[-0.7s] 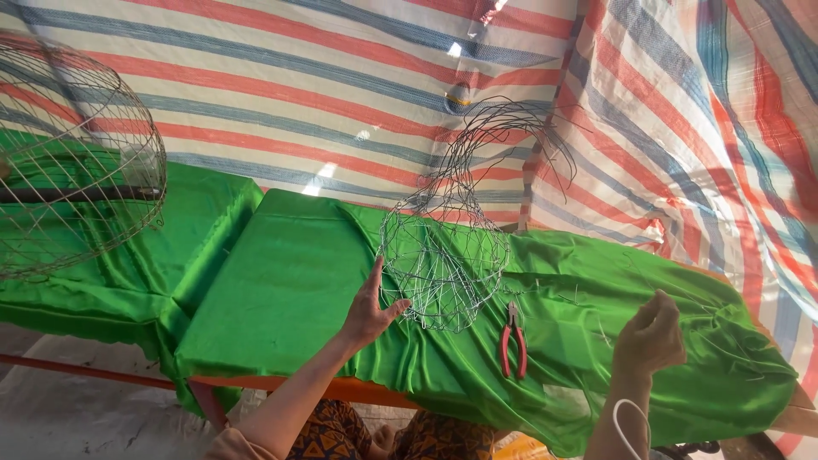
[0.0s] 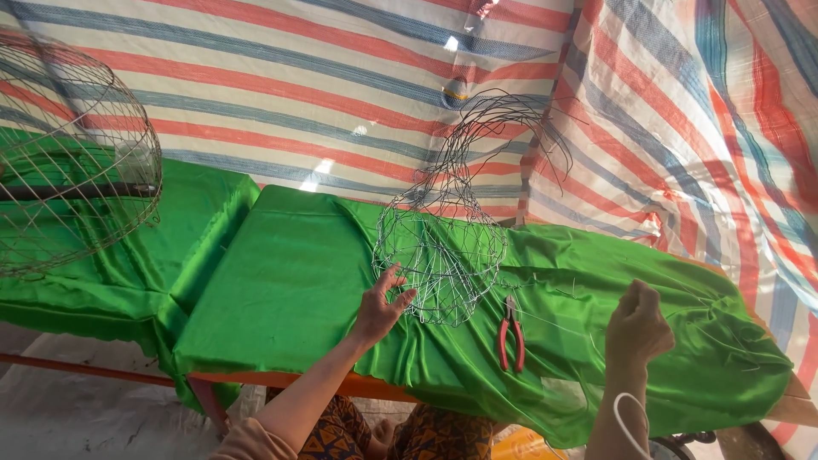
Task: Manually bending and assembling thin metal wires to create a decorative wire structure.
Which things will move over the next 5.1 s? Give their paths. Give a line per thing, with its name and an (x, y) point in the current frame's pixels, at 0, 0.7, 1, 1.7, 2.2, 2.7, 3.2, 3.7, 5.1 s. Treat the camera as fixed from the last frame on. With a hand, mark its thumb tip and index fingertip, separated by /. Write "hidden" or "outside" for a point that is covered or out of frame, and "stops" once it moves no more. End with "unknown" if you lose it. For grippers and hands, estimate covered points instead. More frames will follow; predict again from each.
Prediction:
thin curved wire strand: (592, 342) (578, 361) (577, 359) (594, 317) (610, 368) (620, 375) stops
left hand: (415, 293)/(398, 263) (408, 264)/(410, 283) (405, 259)/(406, 276) (380, 247)/(385, 271) (376, 257)/(381, 280) (340, 276)/(342, 263) (187, 395)/(187, 389) (227, 429)/(227, 423) (230, 434)/(230, 430)
right hand: (639, 286)/(634, 290) (631, 297)/(629, 297) (626, 301)/(626, 296) (629, 292)/(626, 288) (534, 325)/(538, 323) (519, 320)/(526, 292) (482, 295)/(494, 286) (490, 295)/(495, 286) (491, 298)/(496, 289)

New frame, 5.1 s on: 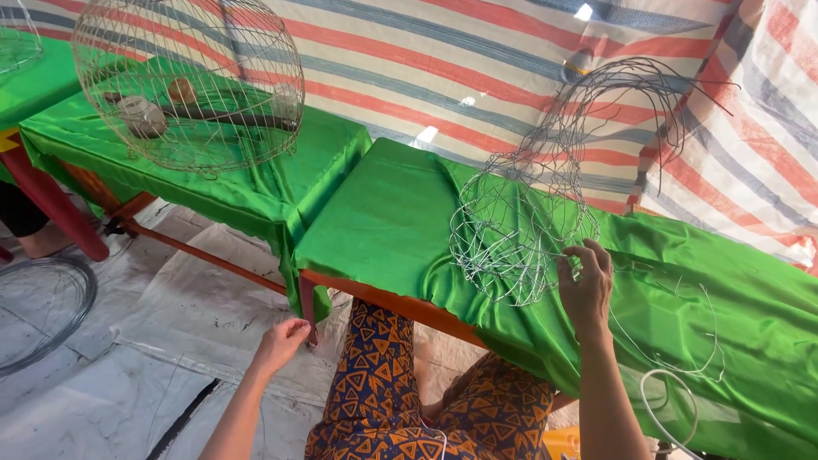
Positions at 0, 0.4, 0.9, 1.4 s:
left hand: (307, 331)/(307, 330) (307, 330)/(307, 327) (314, 340)/(315, 339) (344, 388)/(331, 385)

